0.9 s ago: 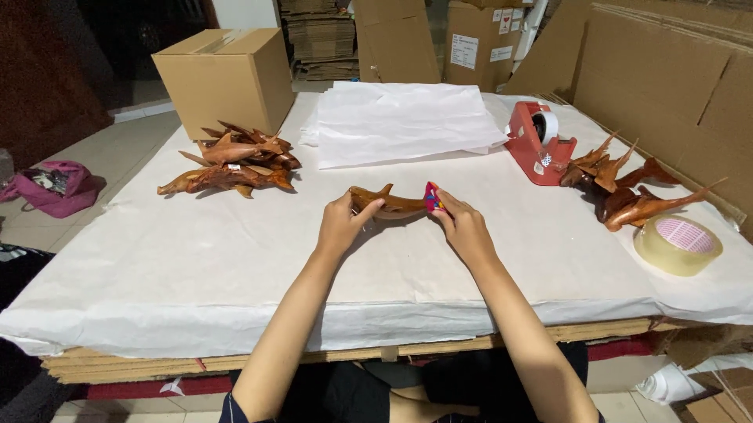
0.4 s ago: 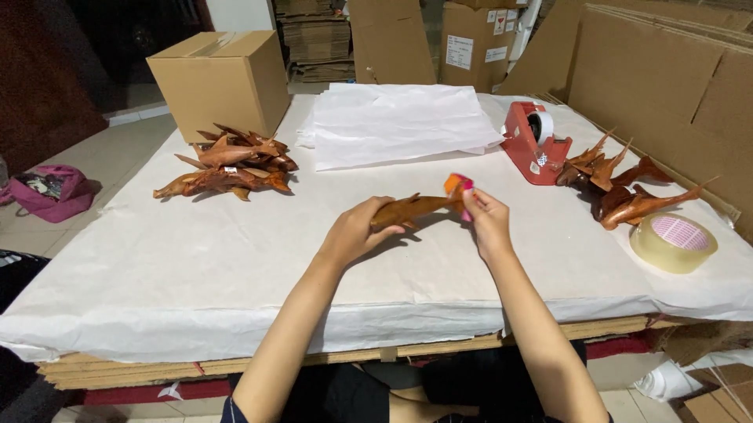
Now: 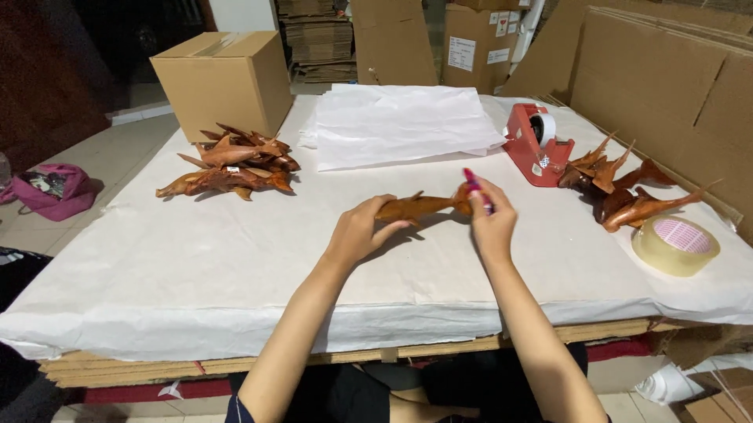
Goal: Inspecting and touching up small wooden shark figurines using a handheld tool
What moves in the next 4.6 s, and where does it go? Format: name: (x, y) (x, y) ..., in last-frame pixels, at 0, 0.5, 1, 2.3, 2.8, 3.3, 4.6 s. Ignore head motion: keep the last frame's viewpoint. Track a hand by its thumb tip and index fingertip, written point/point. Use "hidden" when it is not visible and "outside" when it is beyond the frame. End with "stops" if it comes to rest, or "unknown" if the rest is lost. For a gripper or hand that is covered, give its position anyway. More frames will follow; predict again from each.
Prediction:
carved wooden dolphin figurine: (414, 208) (381, 201) (382, 197) (418, 219) (412, 216) stops
small multicolored cloth: (476, 189) (430, 199) (454, 199) (413, 216) (409, 216) (426, 211) (418, 213)
left hand: (408, 223)/(395, 199) (366, 195)/(352, 206) (366, 191)/(351, 203) (407, 238)/(404, 215) (404, 232)/(402, 213) (403, 230)/(401, 211) (400, 216)/(398, 204)
right hand: (473, 194)/(474, 182) (432, 212)/(432, 204) (454, 203)/(453, 194) (429, 222)/(411, 215) (414, 231)/(407, 213) (423, 218)/(424, 210) (416, 230)/(413, 208)

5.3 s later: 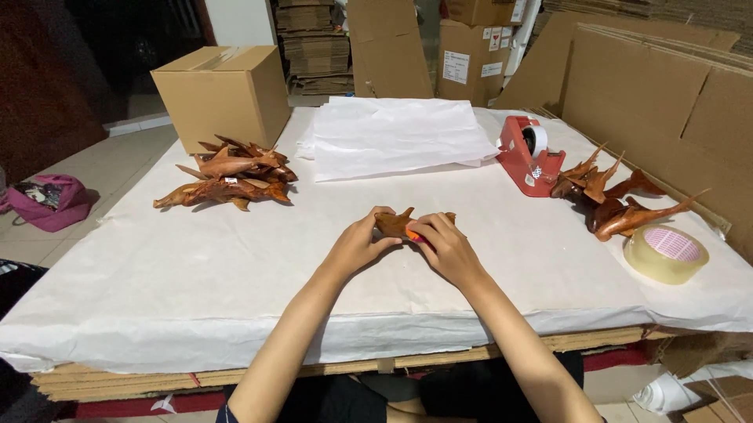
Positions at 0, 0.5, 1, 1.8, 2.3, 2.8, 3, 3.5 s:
carved wooden dolphin figurine: (402, 226) (397, 220) (347, 206) (384, 247) (390, 226) (405, 216) (407, 215) (395, 228)
small multicolored cloth: (414, 234) (425, 238) (431, 224) (422, 224) (440, 226) (459, 220) (462, 222) (439, 232)
left hand: (401, 243)/(395, 216) (395, 230)/(383, 209) (337, 189)/(325, 179) (395, 245)/(398, 223) (388, 238)/(382, 204) (394, 236)/(399, 222) (395, 239)/(396, 214) (383, 237)/(388, 214)
right hand: (414, 238)/(410, 231) (427, 228)/(419, 223) (432, 219)/(431, 203) (423, 225)/(415, 208) (435, 217)/(431, 206) (441, 213)/(442, 201) (453, 206)/(449, 202) (418, 236)/(418, 215)

